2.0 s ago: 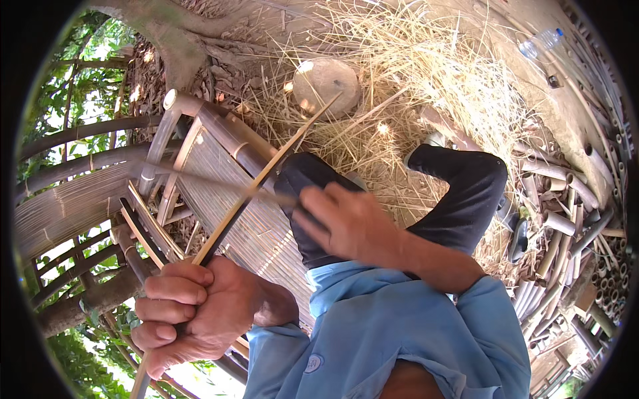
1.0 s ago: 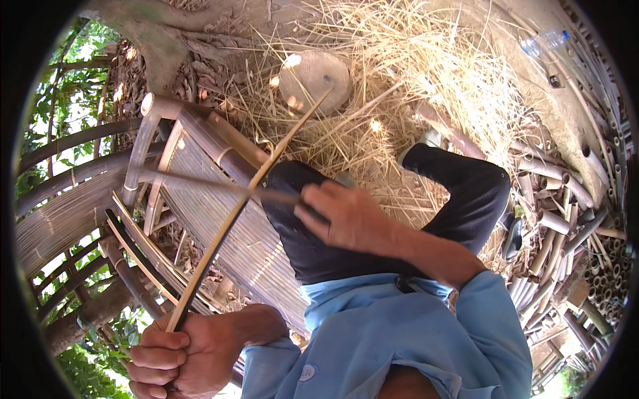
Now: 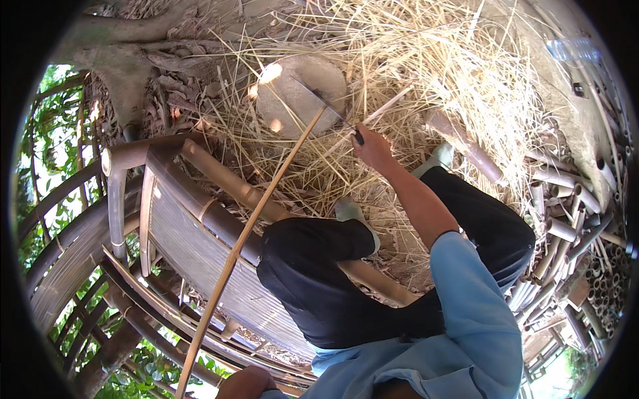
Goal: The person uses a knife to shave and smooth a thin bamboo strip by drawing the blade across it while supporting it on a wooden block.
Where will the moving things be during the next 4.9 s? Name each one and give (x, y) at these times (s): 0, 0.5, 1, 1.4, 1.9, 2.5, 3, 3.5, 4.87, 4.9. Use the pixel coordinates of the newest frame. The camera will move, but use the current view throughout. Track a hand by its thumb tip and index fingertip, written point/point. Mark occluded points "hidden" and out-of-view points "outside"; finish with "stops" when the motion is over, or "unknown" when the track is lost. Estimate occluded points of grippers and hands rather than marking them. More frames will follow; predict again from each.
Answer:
long knife with dark handle: (326, 106) (278, 189) (235, 361) (236, 290) (228, 336) (282, 172) (353, 124) (217, 376) (259, 191) (258, 188)
thin bamboo strip: (248, 229) (223, 335) (249, 391) (246, 371) (236, 348) (235, 267) (228, 246) (221, 378) (209, 274) (206, 275)
right hand: (350, 135)/(356, 127) (331, 247)/(342, 224) (307, 369)/(307, 360) (309, 316)/(322, 309) (306, 338)/(309, 329) (332, 204)/(333, 195) (369, 154)/(373, 140) (293, 372)/(295, 367) (315, 205)/(320, 199) (313, 204)/(318, 198)

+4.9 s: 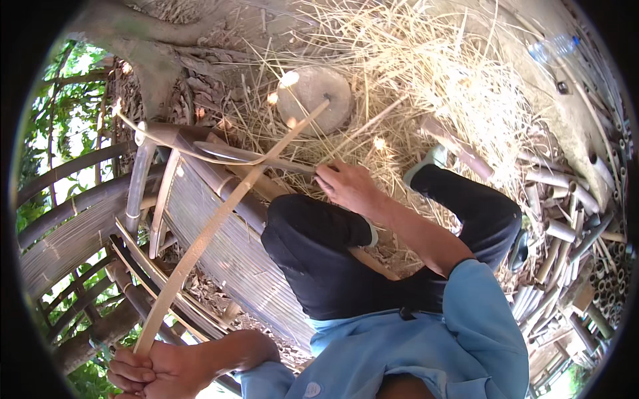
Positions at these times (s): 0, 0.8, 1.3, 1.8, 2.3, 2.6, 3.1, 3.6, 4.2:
long knife with dark handle: (275, 163) (240, 220) (358, 126) (236, 289) (282, 216) (288, 177) (331, 125) (297, 161) (335, 157)
thin bamboo strip: (226, 209) (240, 203) (244, 199) (243, 265) (255, 265) (257, 243) (266, 199) (260, 221) (263, 221)
left hand: (114, 387)/(130, 393) outside outside outside outside outside outside outside outside
right hand: (319, 179)/(324, 174) (303, 230)/(311, 219) (370, 149)/(374, 140) (313, 290)/(323, 281) (322, 251)/(326, 241) (331, 219)/(338, 212) (355, 157)/(356, 149) (333, 193)/(340, 177) (353, 196)/(356, 187)

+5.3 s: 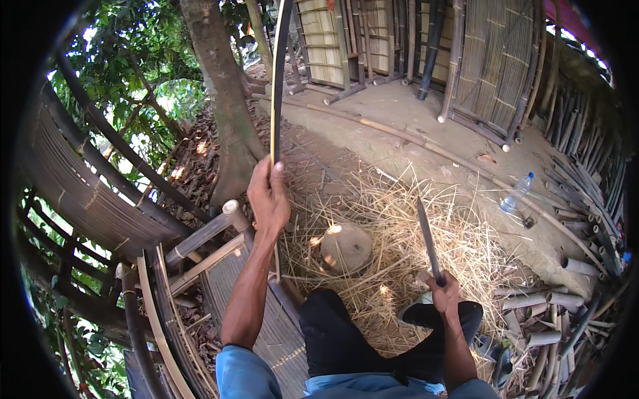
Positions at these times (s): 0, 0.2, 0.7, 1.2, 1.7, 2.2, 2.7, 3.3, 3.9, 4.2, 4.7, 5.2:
long knife with dark handle: (429, 244) (418, 235) (345, 280) (344, 282) (445, 162) (336, 304) (436, 170) (345, 301) (409, 207) (347, 316) (388, 234) (355, 288)
thin bamboo strip: (276, 135) (287, 171) (347, 253) (350, 251) (380, 255) (347, 269) (377, 266) (356, 277) (367, 278) (348, 277) (357, 276) (352, 278)
left hand: (277, 164)/(279, 160) (284, 207)/(291, 205) (341, 291)/(345, 280) (338, 310)/(339, 299) (312, 378)/(314, 374) (335, 318)/(341, 319) (316, 381)/(321, 376) (352, 315)/(356, 309) (332, 352)/(336, 343) (338, 323)/(340, 309) (331, 350)/(333, 333) (339, 329)/(342, 315)
right hand: (428, 277)/(431, 281) (414, 269)/(418, 274) (360, 295)/(379, 286) (359, 300)/(380, 295) (450, 185)/(459, 204) (353, 321)/(377, 311) (442, 187)/(452, 204) (361, 317)/(377, 311) (422, 233)/(429, 253) (361, 325)/(379, 320) (400, 253)/(409, 266) (369, 305)/(382, 300)

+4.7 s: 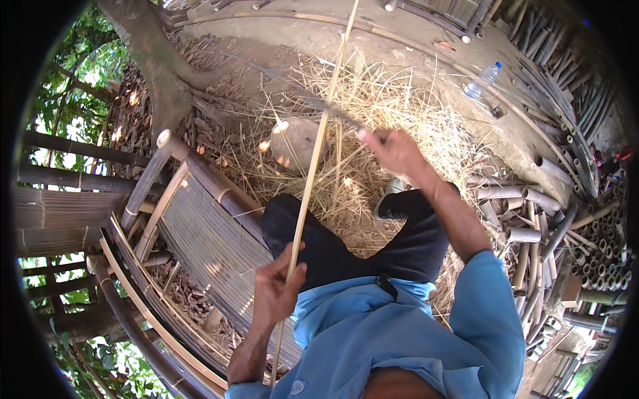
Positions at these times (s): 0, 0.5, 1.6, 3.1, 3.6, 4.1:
long knife with dark handle: (342, 116) (313, 185) (384, 101) (379, 174) (377, 183) (313, 203)
thin bamboo strip: (313, 170) (306, 173) (356, 163) (220, 203) (214, 225) (252, 252)
left hand: (301, 267)/(299, 245) (303, 239)/(305, 221) (244, 316)/(243, 308) unknown
right hand: (360, 135)/(374, 152) (333, 203)/(348, 195) (370, 122)/(370, 134) (368, 187)/(369, 194) (368, 195)/(369, 196) (332, 225)/(329, 199)

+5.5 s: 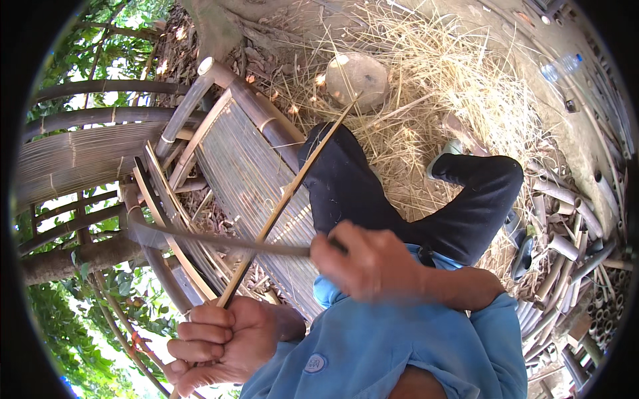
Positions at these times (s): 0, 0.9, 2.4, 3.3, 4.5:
long knife with dark handle: (255, 246) (316, 167) hidden (302, 195) (283, 243)
thin bamboo strip: (285, 199) (301, 173) (305, 182) (308, 195) (310, 189)
left hand: (187, 397)/(191, 361) (185, 381)/(206, 350) (221, 398)/(221, 359) outside/(248, 379) outside/(244, 373)
right hand: (331, 249)/(326, 241) (367, 179)/(364, 170) (445, 141)/(449, 127) (365, 228)/(369, 211) (359, 234)/(362, 222)

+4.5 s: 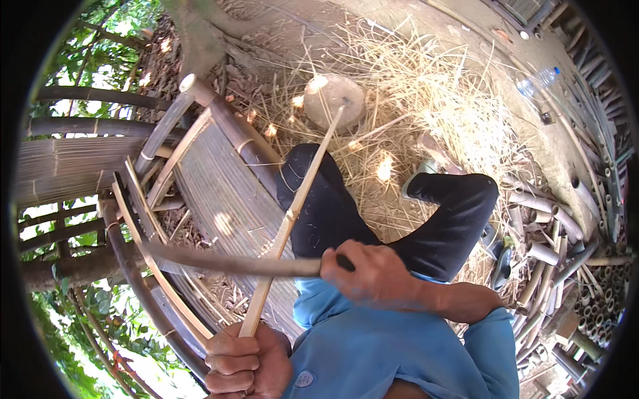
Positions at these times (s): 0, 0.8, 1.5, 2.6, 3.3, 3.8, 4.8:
long knife with dark handle: (265, 266) (343, 142) (250, 288) (373, 166) (296, 192) (380, 135) (267, 267)
thin bamboo strip: (292, 214) (281, 200) (292, 233) (291, 221) (297, 194) (300, 180) (289, 226)
left hand: outside/(237, 395) outside outside outside/(238, 394) outside outside outside
right hand: (339, 256)/(341, 245) (364, 172)/(372, 164) (333, 270)/(335, 260) (382, 188)/(384, 178) (342, 211)/(347, 206) (388, 149)/(388, 143) (335, 263)/(345, 256)

